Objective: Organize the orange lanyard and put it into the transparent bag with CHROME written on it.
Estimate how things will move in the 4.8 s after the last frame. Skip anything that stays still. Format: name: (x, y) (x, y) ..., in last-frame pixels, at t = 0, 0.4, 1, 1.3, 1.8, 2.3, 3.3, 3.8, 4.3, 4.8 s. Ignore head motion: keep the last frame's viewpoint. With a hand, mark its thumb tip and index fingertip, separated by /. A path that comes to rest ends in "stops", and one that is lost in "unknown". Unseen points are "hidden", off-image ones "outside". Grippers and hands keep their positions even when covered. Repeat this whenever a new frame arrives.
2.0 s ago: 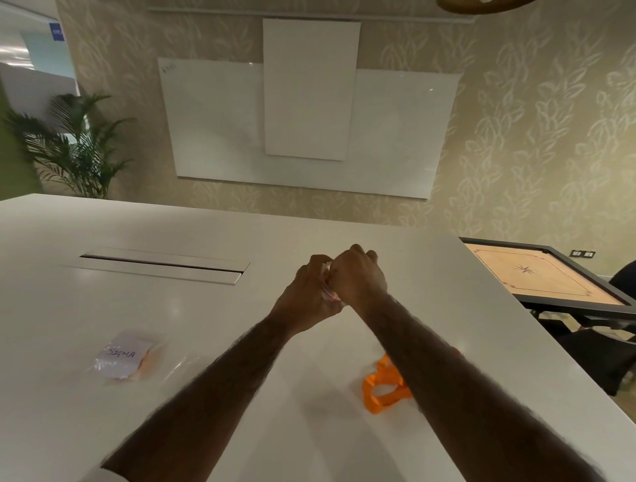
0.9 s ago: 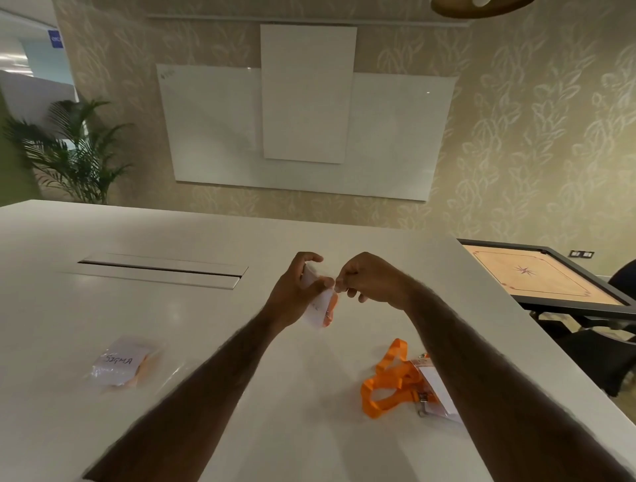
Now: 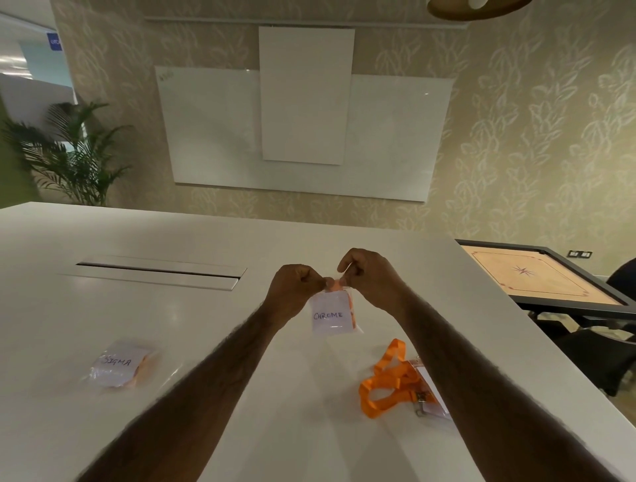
clear CHROME bag with orange lanyard: (334, 309) (334, 309) (340, 317) (337, 316) (335, 313) (335, 319) (331, 307) (207, 325) (107, 376) (120, 376)
left hand: (329, 281)/(316, 292) (330, 276)/(326, 282) (333, 277)/(327, 290) (335, 279)/(329, 278) (334, 284)/(330, 291) (336, 288)/(335, 292) (302, 284)/(301, 290) (188, 293)/(187, 298) (77, 344)/(75, 349) (94, 339)/(88, 340)
right hand: (345, 281)/(342, 275) (344, 276)/(347, 277) (347, 289)/(346, 289) (348, 292)/(347, 289) (341, 285)/(350, 289) (345, 289)/(346, 290) (353, 287)/(349, 285) (235, 309)/(235, 307) (127, 361)/(133, 357) (135, 356)/(142, 355)

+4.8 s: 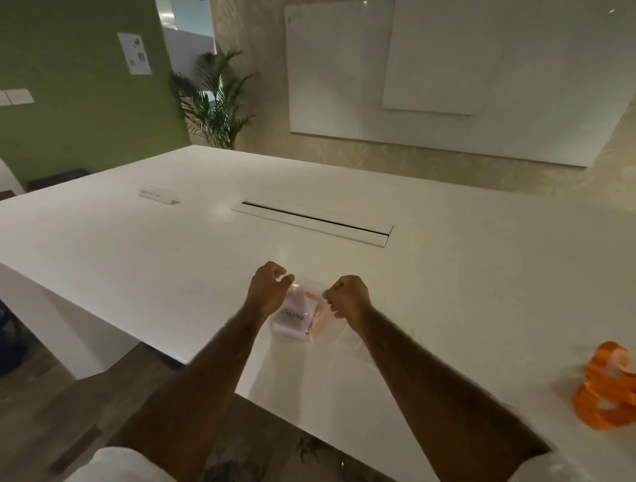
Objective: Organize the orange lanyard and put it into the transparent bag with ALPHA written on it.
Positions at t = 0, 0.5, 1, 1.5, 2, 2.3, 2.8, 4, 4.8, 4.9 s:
ALPHA card in clear sleeve: outside outside outside outside outside outside outside outside (537, 411) (524, 409)
left hand: (291, 275)/(284, 275) (350, 292)/(348, 273) (414, 345)/(396, 312) (409, 342)/(397, 313) (424, 324)/(412, 298) (490, 318)/(479, 293) outside (597, 334)/(588, 328) (479, 358)/(487, 361) (479, 359)/(490, 365)
right hand: (327, 297)/(332, 298) (383, 295)/(381, 302) (429, 346)/(432, 336) (423, 351)/(436, 358) (430, 339)/(441, 350) (496, 331)/(504, 342) outside outside (556, 389)/(569, 396) (583, 384)/(586, 390)

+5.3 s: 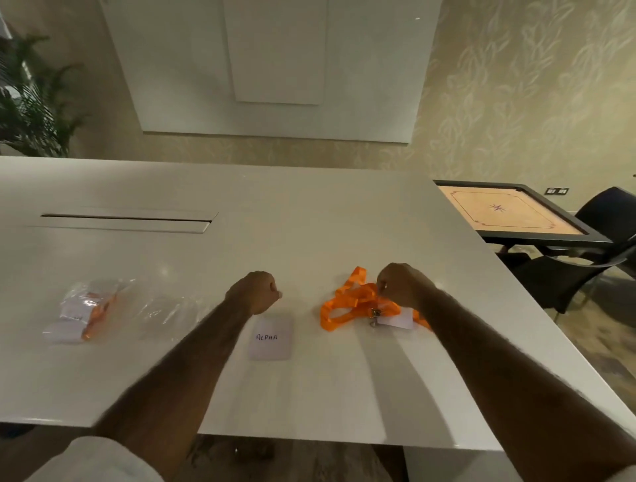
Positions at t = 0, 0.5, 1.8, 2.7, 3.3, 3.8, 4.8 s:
orange lanyard with metal clip: (364, 293) (365, 290) (374, 193) (373, 178) (377, 185) (371, 194) (402, 189)
left hand: (282, 292)/(275, 294) (342, 271)/(343, 274) (390, 166)/(395, 175) (380, 140)/(386, 157) (391, 156)/(395, 164) (377, 155)/(378, 158) (402, 184)/(400, 184)
right hand: (384, 291)/(382, 295) (375, 313)/(378, 299) (409, 135)/(403, 134) (398, 158)/(390, 154) (400, 160)/(399, 143) (384, 164)/(383, 155) (414, 179)/(407, 168)

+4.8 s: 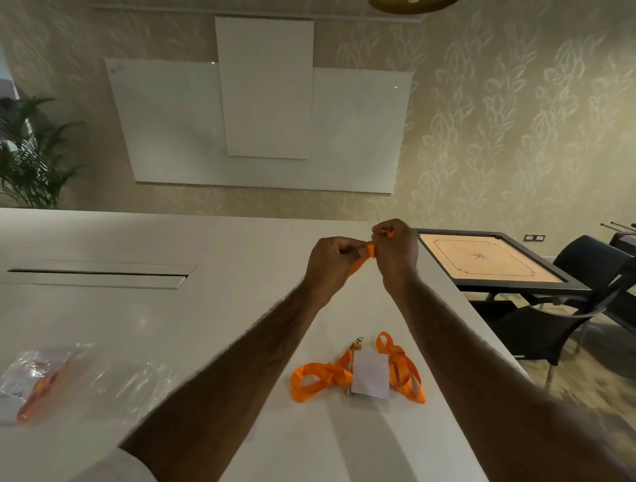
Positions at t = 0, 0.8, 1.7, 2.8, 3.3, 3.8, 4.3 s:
orange lanyard with metal clip: (368, 251) (372, 243) (283, 290) hidden hidden (238, 368) (238, 368)
transparent zip bag: (132, 387) (132, 387) (132, 387) (132, 387) (137, 391) (142, 395) (133, 378)
left hand: (366, 248)/(366, 247) (354, 251)/(355, 252) (275, 285)/(279, 289) (228, 347)/(227, 334) (150, 344)/(161, 330) (132, 388)/(135, 365) (128, 356)/(128, 359)
right hand: (380, 242)/(373, 231) (390, 237)/(383, 219) (293, 295)/(286, 277) (210, 369)/(235, 331) (210, 340)/(213, 330) (155, 378)/(155, 372) (159, 348)/(174, 338)

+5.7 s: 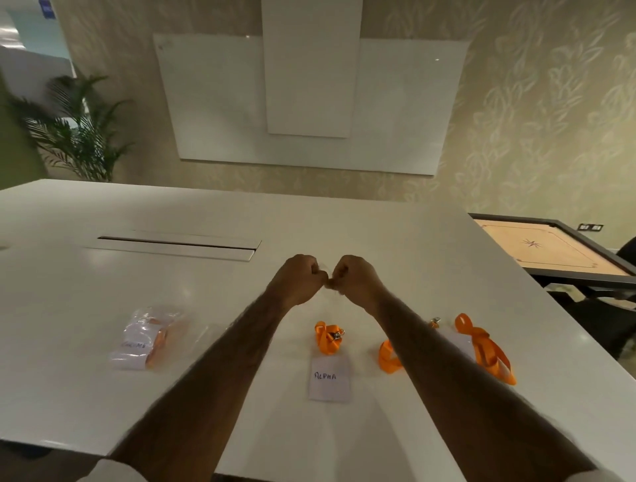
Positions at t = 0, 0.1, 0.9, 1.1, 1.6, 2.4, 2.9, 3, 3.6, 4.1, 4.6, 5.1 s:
ALPHA card in clear sleeve: (329, 378) (329, 378) (329, 378) (329, 378) (329, 378) (353, 316) (340, 242) (338, 245) (336, 263) (335, 252) (332, 257) (333, 263)
transparent zip bag: (327, 273) (329, 274) (322, 275) (314, 274) (310, 274) (308, 275) (316, 274) (316, 273) (318, 276) (322, 271) stops
left hand: (319, 276)/(310, 282) (322, 279)/(311, 287) (332, 293)/(321, 254) (323, 290)/(311, 257) (323, 294)/(309, 254) (319, 295)/(308, 256) (328, 292)/(311, 251) (329, 291)/(311, 251) (327, 293)/(319, 256) (345, 291)/(325, 246) (343, 283)/(330, 249) (340, 292)/(321, 259)
right hand: (331, 283)/(337, 281) (338, 282)/(340, 281) (329, 266)/(331, 277) (337, 271)/(340, 288) (326, 381)/(346, 343) (380, 304)/(376, 303) (367, 252)/(368, 247) (365, 254)/(367, 249) (360, 249)/(355, 256) (363, 240)/(352, 238) (338, 252)/(345, 249) (338, 258)/(342, 261)

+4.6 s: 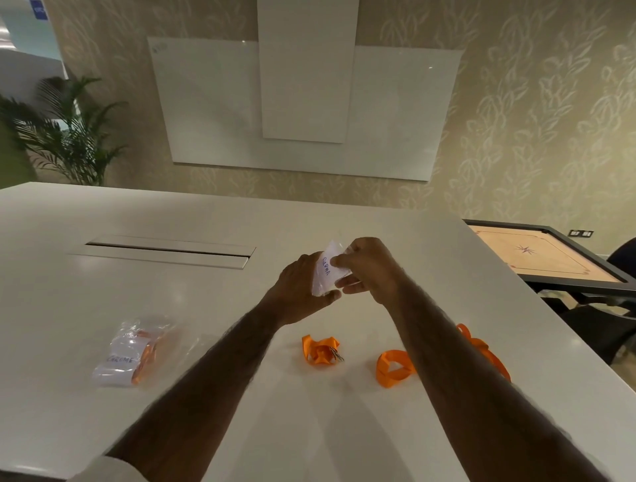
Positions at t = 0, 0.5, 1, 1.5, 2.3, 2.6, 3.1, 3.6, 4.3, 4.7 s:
ALPHA card in clear sleeve: (329, 268) (330, 274) (327, 275) (323, 274) (316, 276) (298, 276) (299, 273) (299, 275) (304, 272) (307, 271)
orange lanyard with metal clip: (321, 350) (321, 350) (321, 350) (321, 350) (321, 350) (321, 350) (310, 352) (335, 268) (317, 236) (315, 256)
transparent zip bag: (320, 282) (321, 283) (324, 278) (320, 277) (315, 277) (299, 276) (301, 272) (301, 272) (306, 269) (309, 269)
left hand: (340, 294)/(326, 258) (336, 303)/(317, 268) (347, 294)/(327, 267) (342, 298)/(324, 259) (335, 297)/(318, 260) (320, 295)/(300, 260) (321, 294)/(299, 258) (320, 293)/(300, 259) (326, 292)/(303, 255) (331, 290)/(308, 253)
right hand: (335, 263)/(343, 260) (335, 269)/(339, 272) (328, 272)/(328, 279) (332, 267)/(327, 271) (334, 268)/(324, 274) (351, 268)/(339, 270) (317, 351)/(313, 346) (345, 258)/(342, 255) (328, 228)/(322, 225) (328, 241)/(322, 244)

